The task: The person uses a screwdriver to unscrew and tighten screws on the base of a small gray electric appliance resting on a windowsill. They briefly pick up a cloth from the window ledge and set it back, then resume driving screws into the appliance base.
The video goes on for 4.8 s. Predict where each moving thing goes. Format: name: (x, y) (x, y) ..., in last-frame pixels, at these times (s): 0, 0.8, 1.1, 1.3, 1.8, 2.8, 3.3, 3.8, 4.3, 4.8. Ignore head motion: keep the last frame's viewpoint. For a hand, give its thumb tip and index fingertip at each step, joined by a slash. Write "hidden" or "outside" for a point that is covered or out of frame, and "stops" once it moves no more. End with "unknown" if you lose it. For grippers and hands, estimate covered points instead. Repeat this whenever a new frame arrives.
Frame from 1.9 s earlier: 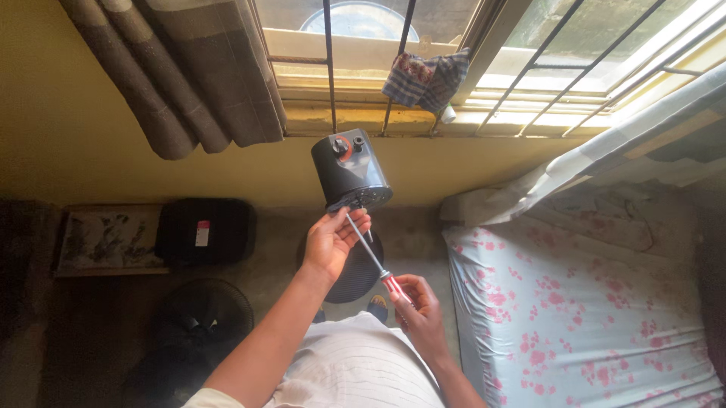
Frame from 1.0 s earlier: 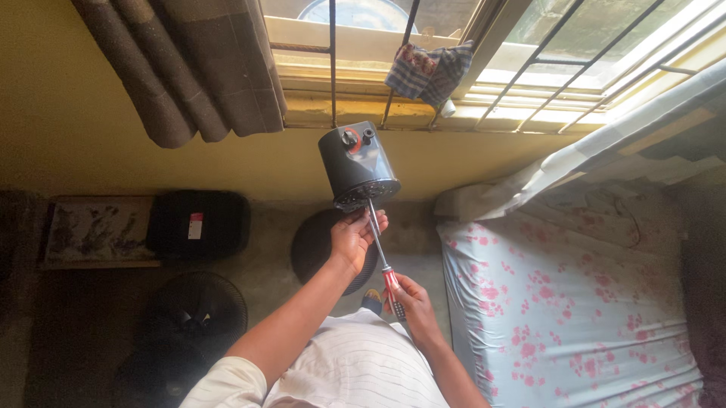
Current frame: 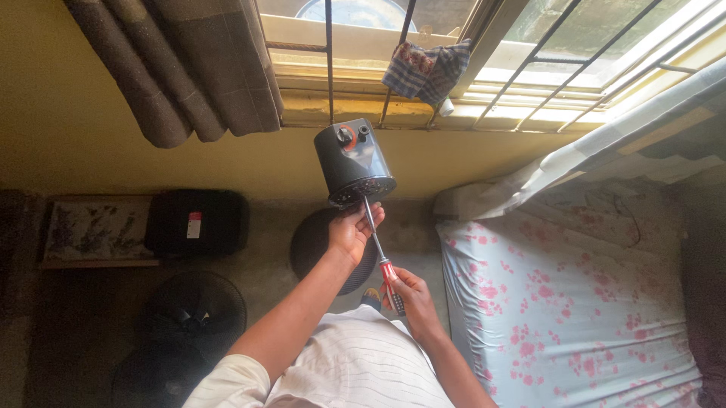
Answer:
red-handled screwdriver: (385, 262) (367, 254) (368, 254) (366, 256) (367, 254) (369, 245) (370, 248) (368, 251) (371, 250) (363, 228)
left hand: (363, 207)/(367, 204) (355, 220)/(365, 218) (364, 226)/(368, 229) (356, 233)/(370, 235) (364, 229)/(371, 233) (367, 229)/(374, 229) (368, 239)/(355, 256) outside outside (388, 289)/(381, 277)
right hand: (392, 275)/(380, 273) (368, 268)/(367, 275) (378, 264)/(367, 276) (375, 263)/(364, 272) (376, 268)/(367, 275) (371, 262)/(372, 270) (371, 262)/(376, 267) (363, 268)/(373, 270) (370, 262)/(374, 267) (371, 263)/(370, 267)

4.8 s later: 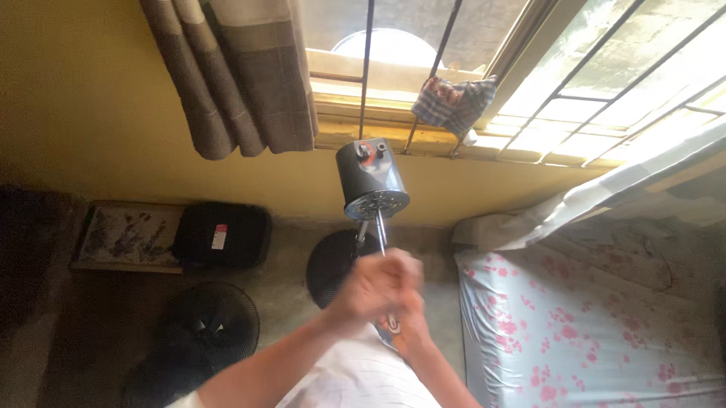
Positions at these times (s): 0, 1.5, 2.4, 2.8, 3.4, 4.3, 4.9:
red-handled screwdriver: (383, 248) (389, 278) (438, 204) (430, 189) (435, 201) (366, 126) (365, 128)
gray fan motor head: (372, 178) (372, 178) (379, 188) (376, 183) (379, 189) (380, 196) (380, 196)
left hand: (409, 304)/(403, 292) (390, 236)/(382, 233) (351, 212)/(327, 193) (360, 207)/(348, 192) (356, 223)/(349, 211) (339, 293)/(351, 297) (341, 300)/(350, 303)
right hand: (389, 284)/(388, 287) (390, 289)/(384, 295) (421, 219)/(423, 200) (417, 203)/(413, 193) (418, 214)/(417, 209) (372, 130)/(366, 125) (372, 140)/(368, 128)

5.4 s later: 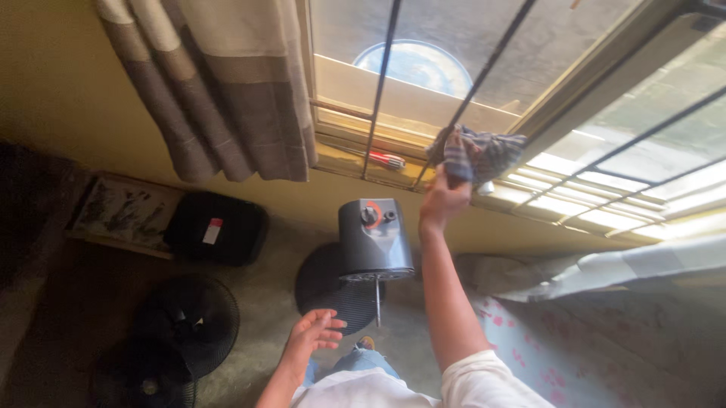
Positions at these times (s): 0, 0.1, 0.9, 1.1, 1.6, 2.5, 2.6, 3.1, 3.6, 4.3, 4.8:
checkered cloth: (476, 154) (474, 153) (405, 222) (376, 224) (426, 245) (403, 215) (401, 204) (365, 200) (329, 223) (398, 291) (339, 288)
gray fan motor head: (375, 239) (375, 239) (359, 230) (373, 238) (374, 232) (376, 235) (374, 234) (372, 240) (377, 245) (375, 239) (377, 235)
left hand: (327, 316)/(336, 316) (336, 308)/(346, 309) (354, 253)/(335, 224) (351, 248)/(357, 230) (356, 239)/(339, 215) (358, 247)/(341, 217) (356, 249)/(340, 217) (355, 256)/(337, 223) (363, 266)/(344, 229) (352, 252)/(339, 224) (338, 267)/(322, 224)
right hand: (437, 162)/(443, 163) (470, 157)/(478, 167) (390, 254)/(388, 224) (352, 249)/(355, 227) (448, 226)/(447, 212) (405, 211)/(399, 187) (405, 197)/(393, 182) (375, 181)/(369, 191) (338, 210)/(334, 208) (413, 246)/(401, 246) (403, 324)/(392, 248)

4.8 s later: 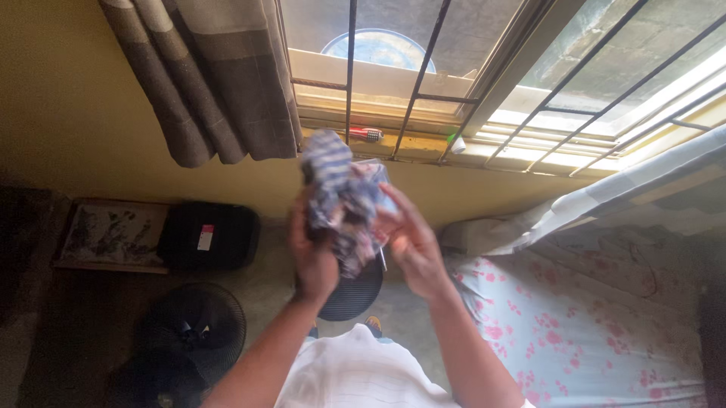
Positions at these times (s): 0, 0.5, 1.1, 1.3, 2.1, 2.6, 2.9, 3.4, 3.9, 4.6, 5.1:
checkered cloth: (344, 202) (339, 193) (420, 249) (381, 251) (345, 272) (376, 266) (375, 257) (449, 228) (427, 117) (441, 108) (441, 108)
gray fan motor head: (367, 201) (368, 197) (370, 201) (371, 197) (364, 189) (365, 192) (352, 192) (343, 206) (343, 206) (351, 206) (349, 201)
left hand: (337, 221)/(317, 184) (342, 196)/(344, 184) (355, 243)/(354, 193) (363, 245)/(374, 185) (345, 227)/(366, 185) (332, 246)/(324, 239) (339, 257)/(340, 256) (309, 258)/(311, 259) (304, 279)/(307, 277) (352, 241)/(339, 220) (335, 237)/(330, 223)
right hand: (401, 247)/(383, 193) (393, 204)/(398, 184) (429, 247)/(451, 227) (391, 265)/(399, 242) (337, 251)/(323, 255) (384, 244)/(380, 233) (369, 234)/(375, 226) (434, 198)/(457, 194) (446, 105)/(441, 69) (382, 259)/(374, 270) (369, 261)/(355, 272)

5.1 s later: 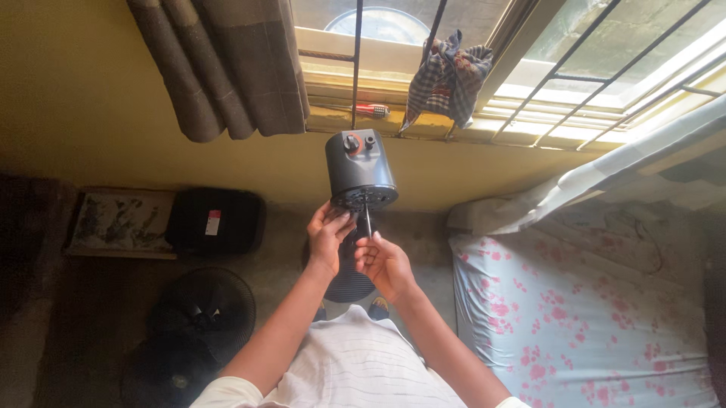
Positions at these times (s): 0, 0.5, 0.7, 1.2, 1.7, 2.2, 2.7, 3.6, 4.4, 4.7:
gray fan motor head: (361, 168) (366, 168) (367, 169) (367, 169) (379, 172) (379, 170) (382, 173) (372, 168) (368, 167) (360, 170)
left hand: (343, 215)/(338, 201) (352, 231)/(364, 230) (359, 233)/(370, 233) (355, 234)/(363, 239) (360, 230)/(371, 233) (359, 233)/(373, 234) (373, 217)/(346, 169) (357, 200)/(345, 181) (358, 201)/(351, 190) (358, 212)/(347, 191)
right hand: (377, 237)/(364, 248) (375, 228)/(373, 236) (371, 232)/(378, 239) (391, 224)/(363, 238) (397, 230)/(382, 241) (396, 227)/(387, 240) (404, 204)/(423, 173) (393, 193)/(388, 171) (384, 194)/(378, 188) (375, 200)/(371, 193)

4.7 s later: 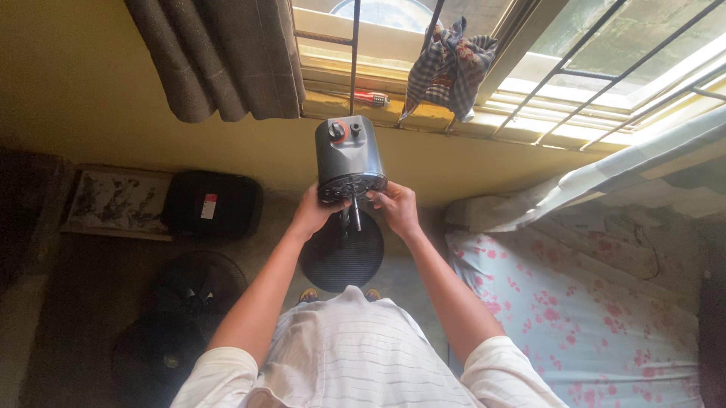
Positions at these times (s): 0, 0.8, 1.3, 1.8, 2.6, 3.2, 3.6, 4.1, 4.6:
gray fan motor head: (349, 159) (348, 157) (347, 157) (346, 154) (350, 151) (354, 150) (353, 155) (364, 157) (364, 157)
left hand: (352, 202)/(342, 181) (353, 193)/(354, 161) (354, 192)/(353, 162) (352, 191)/(349, 159) (360, 191)/(345, 150) (362, 192)/(333, 137) (363, 195)/(329, 139) (340, 252)/(322, 233) (332, 292)/(324, 285)
right hand: (369, 191)/(366, 184) (361, 202)/(363, 189) (380, 200)/(382, 165) (369, 189)/(378, 159) (374, 189)/(380, 157) (374, 187)/(379, 166) (384, 197)/(385, 171) (420, 124)/(419, 125) (414, 112)/(429, 98)

